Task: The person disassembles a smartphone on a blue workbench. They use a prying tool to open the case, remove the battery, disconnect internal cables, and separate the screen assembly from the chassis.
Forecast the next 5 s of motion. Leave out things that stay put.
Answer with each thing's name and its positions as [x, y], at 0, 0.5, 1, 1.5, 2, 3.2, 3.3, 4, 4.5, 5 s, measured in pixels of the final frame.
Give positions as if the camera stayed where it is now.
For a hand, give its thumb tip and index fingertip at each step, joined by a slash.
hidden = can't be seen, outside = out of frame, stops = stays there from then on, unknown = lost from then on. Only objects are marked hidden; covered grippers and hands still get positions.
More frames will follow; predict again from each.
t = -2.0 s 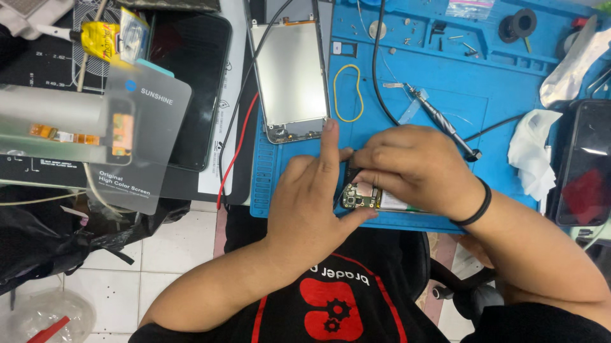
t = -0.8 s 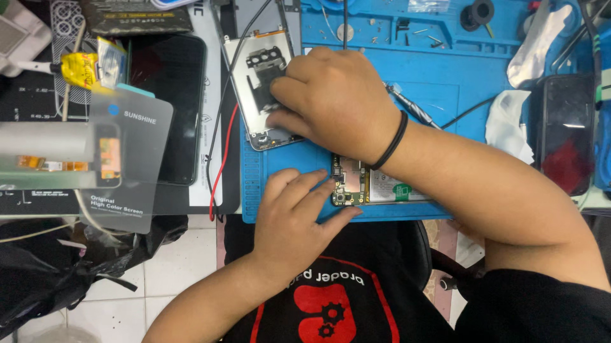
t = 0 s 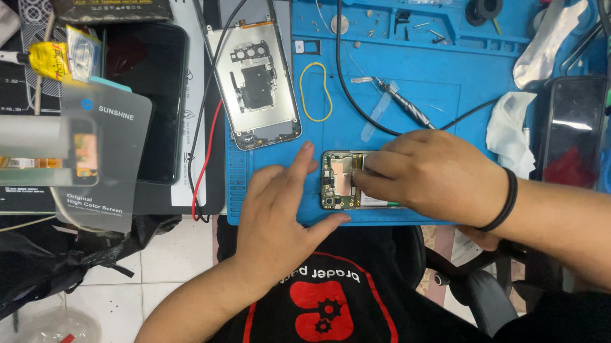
opened smartphone chassis: [372, 181] [372, 181] [373, 184] [314, 160] [318, 160] [340, 159] [343, 176] [311, 225] [264, 206] [259, 193]
white phone battery: [382, 199] [382, 199] [382, 199] [344, 182] [334, 184] [347, 184] [353, 189] [334, 237] [307, 228] [303, 214]
left hand: [342, 220]/[308, 144] [338, 217]/[287, 138] [334, 221]/[289, 142] [305, 197]/[332, 124] [250, 192]/[351, 155] [327, 196]/[358, 163] [347, 223]/[351, 149] [335, 296]/[257, 155] [201, 147]/[280, 168] [204, 128]/[286, 173]
right hand: [381, 188]/[357, 178] [372, 179]/[342, 172] [400, 221]/[400, 151] [325, 228]/[384, 155] [326, 215]/[341, 205] [334, 239]/[347, 214] [341, 254]/[352, 239] [344, 288]/[360, 280] [337, 291]/[350, 270] [340, 271]/[343, 235]

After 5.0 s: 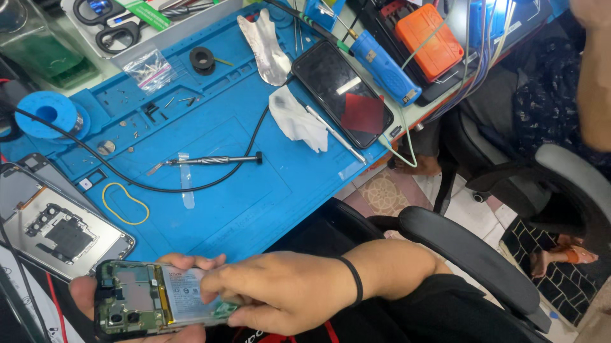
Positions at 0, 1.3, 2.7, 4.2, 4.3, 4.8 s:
opened smartphone chassis: [167, 298] [245, 319] [257, 321] [258, 319] [259, 315] [267, 313]
white phone battery: [193, 294] [265, 320] [272, 307] [268, 311] [269, 306] [279, 298]
left hand: [77, 285]/[177, 265] outside/[220, 278] outside/[229, 257] outside/[236, 261] outside/[237, 258] outside/[244, 251]
right hand: [235, 322]/[210, 294] outside/[314, 340] outside/[311, 337] outside/[307, 336] outside/[308, 334] outside/[316, 334]

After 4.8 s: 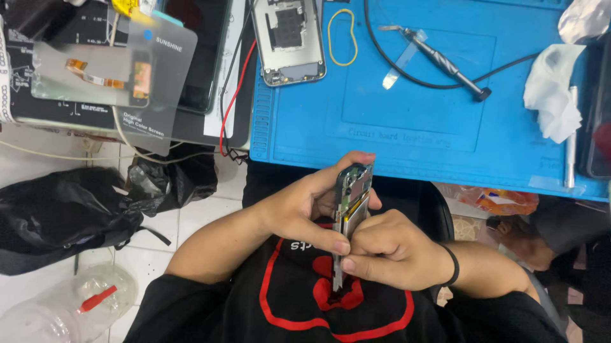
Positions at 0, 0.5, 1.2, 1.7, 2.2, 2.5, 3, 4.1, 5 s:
opened smartphone chassis: [349, 217] [349, 223] [347, 226] [347, 225] [354, 227] [356, 230] [314, 222] [286, 146] [273, 145]
white phone battery: [357, 217] [357, 223] [356, 223] [356, 223] [363, 232] [369, 254] [370, 236] [478, 22] [459, 29]
left hand: [341, 249]/[370, 157] [338, 254]/[369, 163] [340, 270]/[365, 164] [340, 254]/[370, 163] [347, 255]/[378, 162] [345, 252]/[378, 162] [302, 228]/[322, 153] [288, 126]/[276, 66] [271, 122]/[269, 71]
right hand: [347, 265]/[368, 268] [350, 272]/[368, 275] [335, 283]/[362, 275] [346, 271]/[370, 272] [359, 274]/[379, 274] [378, 280]/[400, 277] [375, 247]/[377, 214] [471, 46]/outside [449, 61]/[454, 6]

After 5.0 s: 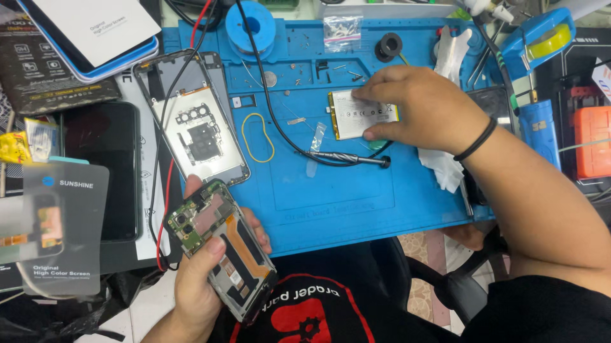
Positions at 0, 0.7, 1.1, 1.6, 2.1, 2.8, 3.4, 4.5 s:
opened smartphone chassis: [222, 250] [221, 249] [223, 252] [226, 246] [310, 217] [312, 210] stops
white phone battery: [363, 113] [359, 111] [363, 112] [350, 121] stops
silver precision screwdriver: [351, 158] [351, 158] [351, 158] [351, 158] [351, 158] [332, 157] [356, 125] [295, 106]
left hand: [215, 239]/[200, 176] [219, 246]/[203, 183] [218, 247]/[203, 183] [190, 236]/[246, 198] [247, 280]/[196, 195] [294, 261]/[267, 204] [290, 260]/[266, 209] [283, 257]/[258, 212]
right hand: [362, 140]/[353, 97] [376, 125]/[363, 89] [396, 131]/[386, 96] [344, 189]/[346, 150] [354, 247]/[341, 182] [349, 153]/[341, 142] [363, 138]/[362, 120] [317, 113]/[307, 91]

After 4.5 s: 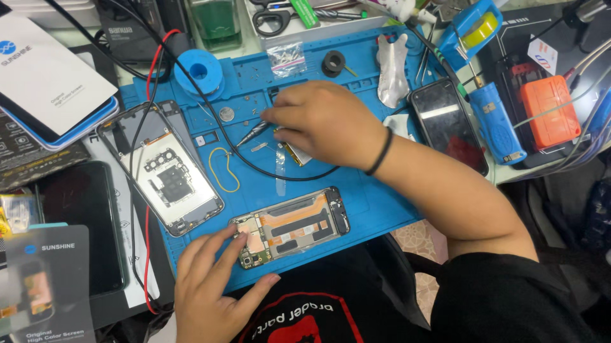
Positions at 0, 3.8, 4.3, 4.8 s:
silver precision screwdriver: [258, 131] [268, 121] stops
left hand: [274, 277]/[242, 237] [268, 242]/[245, 215] [274, 255]/[247, 225] [286, 270]/[254, 225]
right hand: [279, 134]/[265, 115] outside unknown

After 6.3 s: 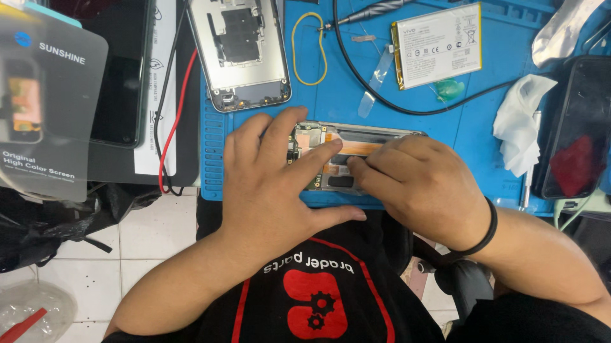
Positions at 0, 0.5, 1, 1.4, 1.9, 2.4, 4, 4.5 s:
left hand: [359, 220]/[334, 148] [351, 216]/[335, 148] [353, 217]/[334, 149] [350, 208]/[335, 147] [352, 200]/[336, 145] [355, 220]/[337, 148] [341, 208]/[328, 141] [329, 195]/[316, 140]
right hand: [372, 181]/[356, 168] [406, 180]/[388, 169] [434, 189]/[405, 166] [408, 179]/[400, 169] [355, 188]/[341, 175] [381, 193]/[367, 185] outside unknown

